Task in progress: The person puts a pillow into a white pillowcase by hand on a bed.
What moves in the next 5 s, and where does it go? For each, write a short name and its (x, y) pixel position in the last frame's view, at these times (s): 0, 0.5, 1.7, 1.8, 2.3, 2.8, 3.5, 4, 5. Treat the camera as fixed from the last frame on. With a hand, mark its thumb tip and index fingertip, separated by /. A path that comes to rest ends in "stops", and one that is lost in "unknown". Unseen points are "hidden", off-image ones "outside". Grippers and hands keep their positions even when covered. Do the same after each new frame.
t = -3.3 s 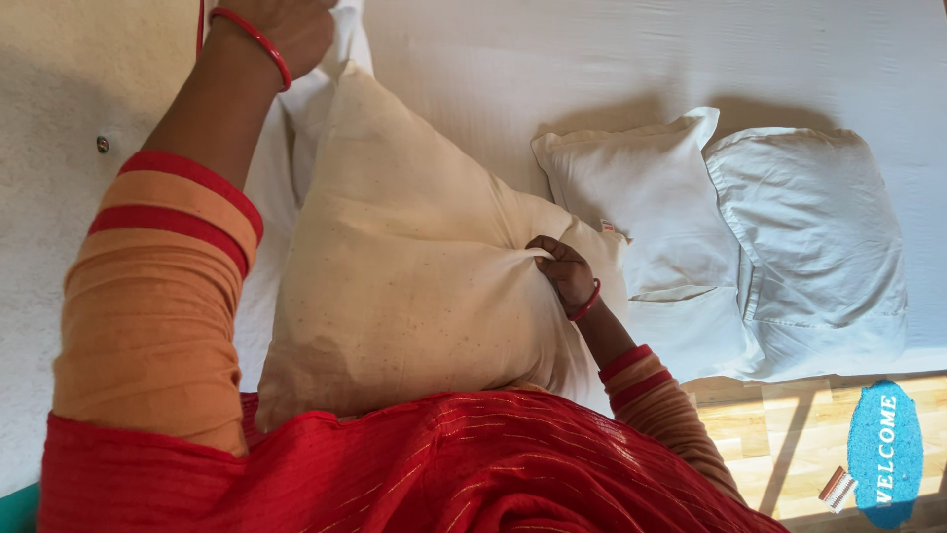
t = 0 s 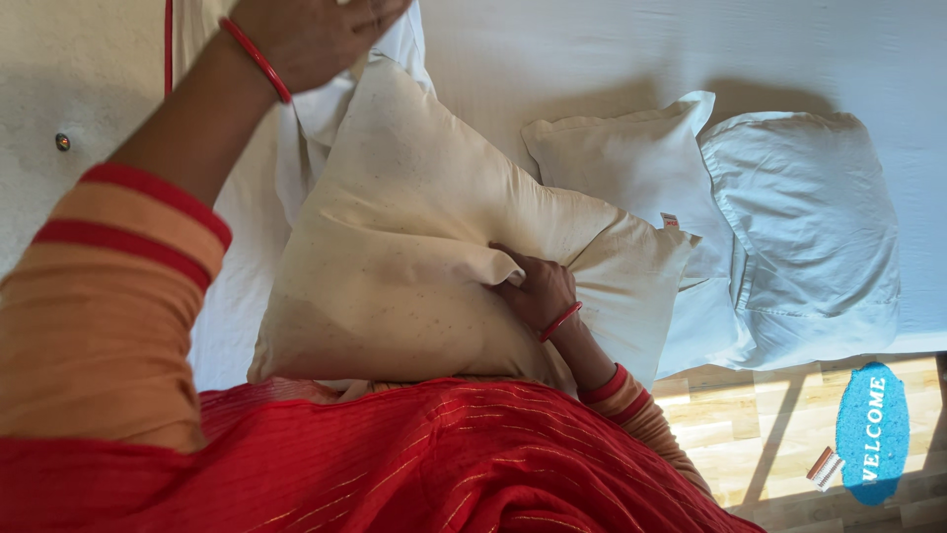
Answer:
cream pillow: (451, 259) (493, 216) (540, 238) (540, 238) (536, 252) (533, 258) (528, 257) (531, 262) (526, 289)
white pillowcase: (333, 96) (409, 82) (379, 152) (375, 152) (383, 165) (379, 174) (377, 185) (386, 198) (356, 207)
left hand: (358, 34)/(397, 5) (336, 173)/(321, 156) (374, 204)/(368, 203) (361, 197)/(359, 196) (442, 237)/(426, 219) (426, 266)/(414, 251) (405, 251)/(384, 239) (456, 243)/(447, 221) (503, 249)/(496, 235)
right hand: (488, 283)/(495, 241) (554, 206)/(572, 191) (462, 222)/(433, 179) (460, 224)/(432, 183) (441, 264)/(433, 244) (471, 242)/(478, 230) (460, 266)/(471, 262) (462, 280)/(474, 272) (506, 262)/(510, 202)

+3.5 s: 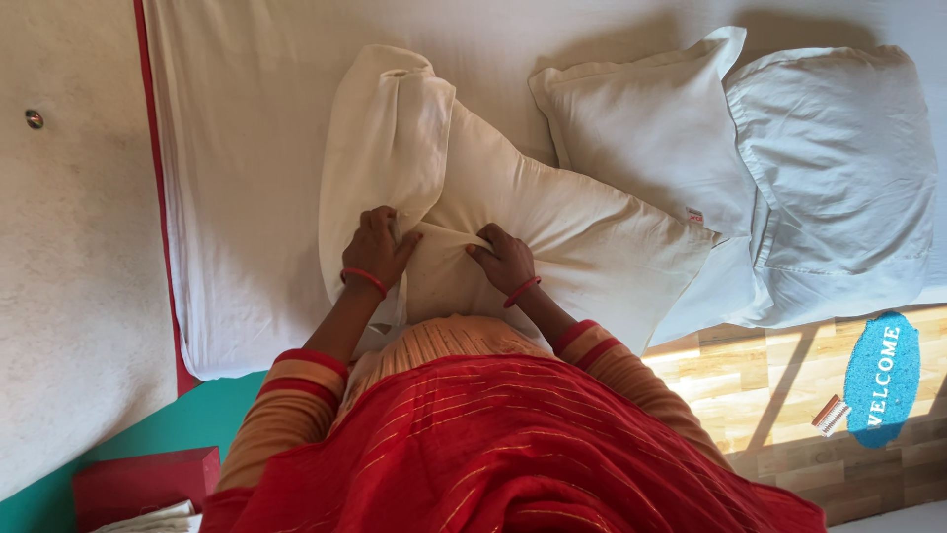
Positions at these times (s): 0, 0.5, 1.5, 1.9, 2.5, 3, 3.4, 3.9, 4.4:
cream pillow: (540, 237) (543, 243) (537, 270) (524, 272) (527, 277) (542, 285) (545, 281) (552, 291) (537, 287)
white pillowcase: (382, 163) (392, 177) (361, 187) (347, 185) (355, 181) (391, 192) (387, 197) (406, 193) (408, 193)
left hand: (413, 232)/(390, 220) (466, 224)/(455, 201) (513, 228)/(506, 214) (431, 170)/(413, 149) (429, 156)/(418, 156) (458, 215)/(449, 193) (465, 221)/(459, 211) (482, 249)/(480, 232) (430, 278)/(431, 267)
right hand: (469, 247)/(480, 242) (472, 261)/(483, 253) (517, 243)/(522, 180) (472, 274)/(486, 203) (477, 281)/(485, 213) (488, 256)/(503, 209) (489, 277)/(509, 207) (491, 273)/(508, 192) (498, 260)/(496, 212)

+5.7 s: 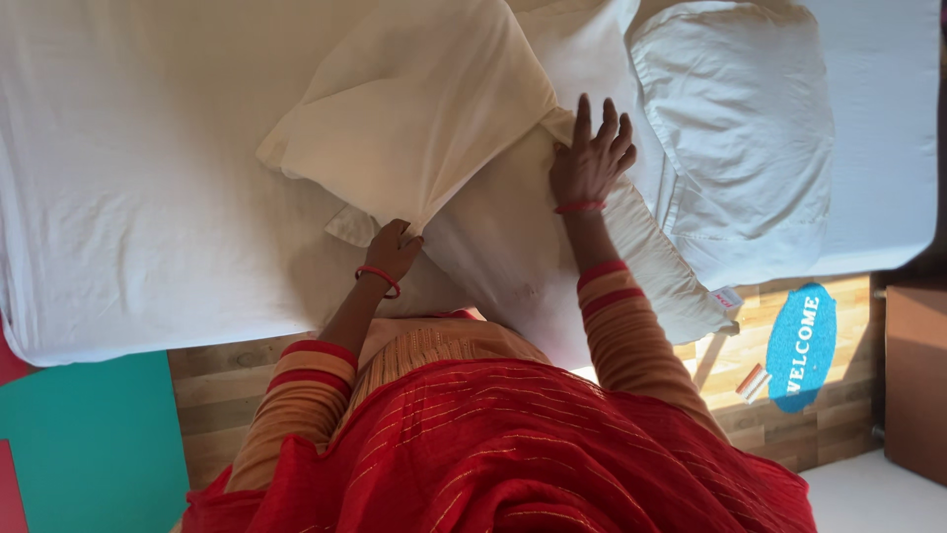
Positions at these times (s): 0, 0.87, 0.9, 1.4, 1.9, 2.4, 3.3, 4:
cream pillow: (540, 230) (571, 208) (571, 209) (581, 200) (567, 196) (569, 196) (572, 194) (593, 209)
white pillowcase: (414, 111) (415, 114) (416, 114) (426, 101) (425, 100) (420, 101) (424, 95) (446, 112)
left hand: (420, 239)/(408, 230) (398, 236)/(389, 217) (395, 235)/(387, 217) (394, 205)/(385, 203) (358, 190)/(339, 177) (376, 221)/(360, 203) (428, 208)/(412, 192) (482, 192)/(469, 188)
right hand: (554, 150)/(572, 111) (481, 251)/(473, 241) (485, 247)/(475, 239) (517, 220)/(512, 202) (529, 209)/(526, 193) (535, 199)/(528, 183) (530, 200)/(524, 181) (519, 207)/(517, 189)

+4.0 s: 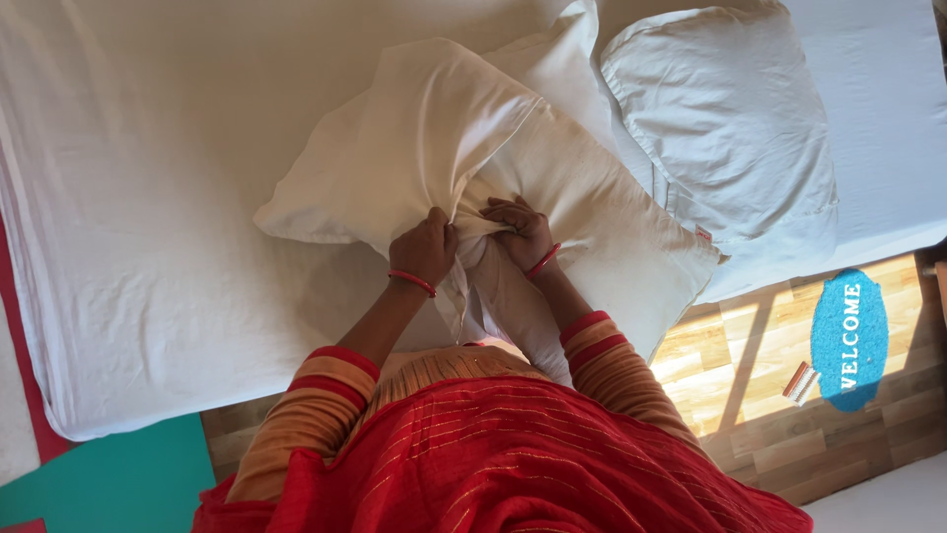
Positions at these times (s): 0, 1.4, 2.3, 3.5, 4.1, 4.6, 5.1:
cream pillow: (562, 222) (529, 233) (523, 231) (537, 219) (554, 234) stops
white pillowcase: (407, 155) (383, 167) (367, 165) (369, 167) (374, 179) (371, 185) (389, 181)
left hand: (454, 224)/(441, 222) (453, 271)/(439, 262) (449, 224)/(428, 197) (488, 122)/(477, 119) (498, 203)/(487, 186) (495, 243)/(483, 232) (463, 272)/(452, 277)
right hand: (492, 232)/(486, 215) (522, 211)/(543, 165) (514, 226)/(532, 182) (505, 204)/(526, 147) (517, 217)/(540, 165) (499, 240)/(503, 218) (492, 290)/(498, 254)

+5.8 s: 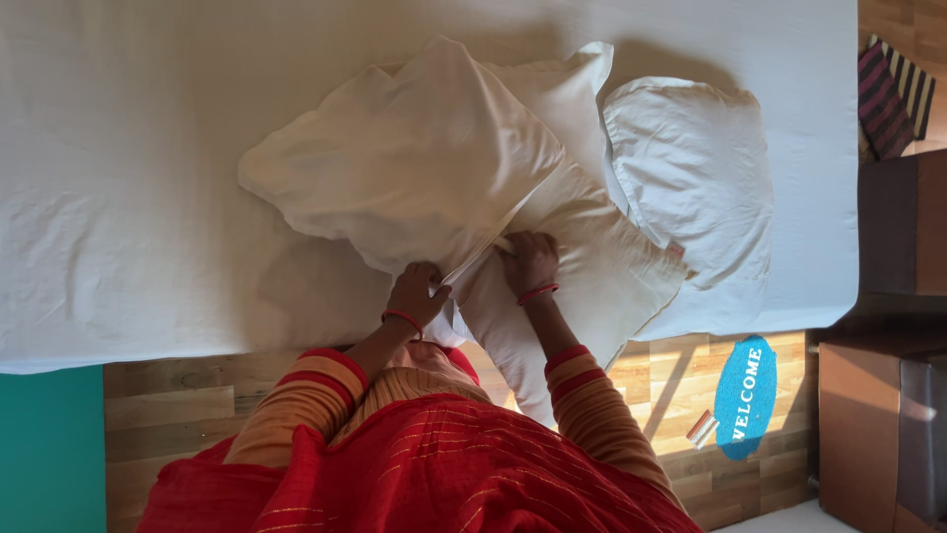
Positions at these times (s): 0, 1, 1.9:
cream pillow: (547, 266) (544, 270) (524, 270)
white pillowcase: (407, 170) (423, 159) (404, 162)
left hand: (447, 289)/(436, 279) (499, 275)/(491, 265) (498, 254)/(488, 244)
right hand: (497, 246)/(506, 238) (548, 213)/(546, 201) (527, 211)/(538, 200)

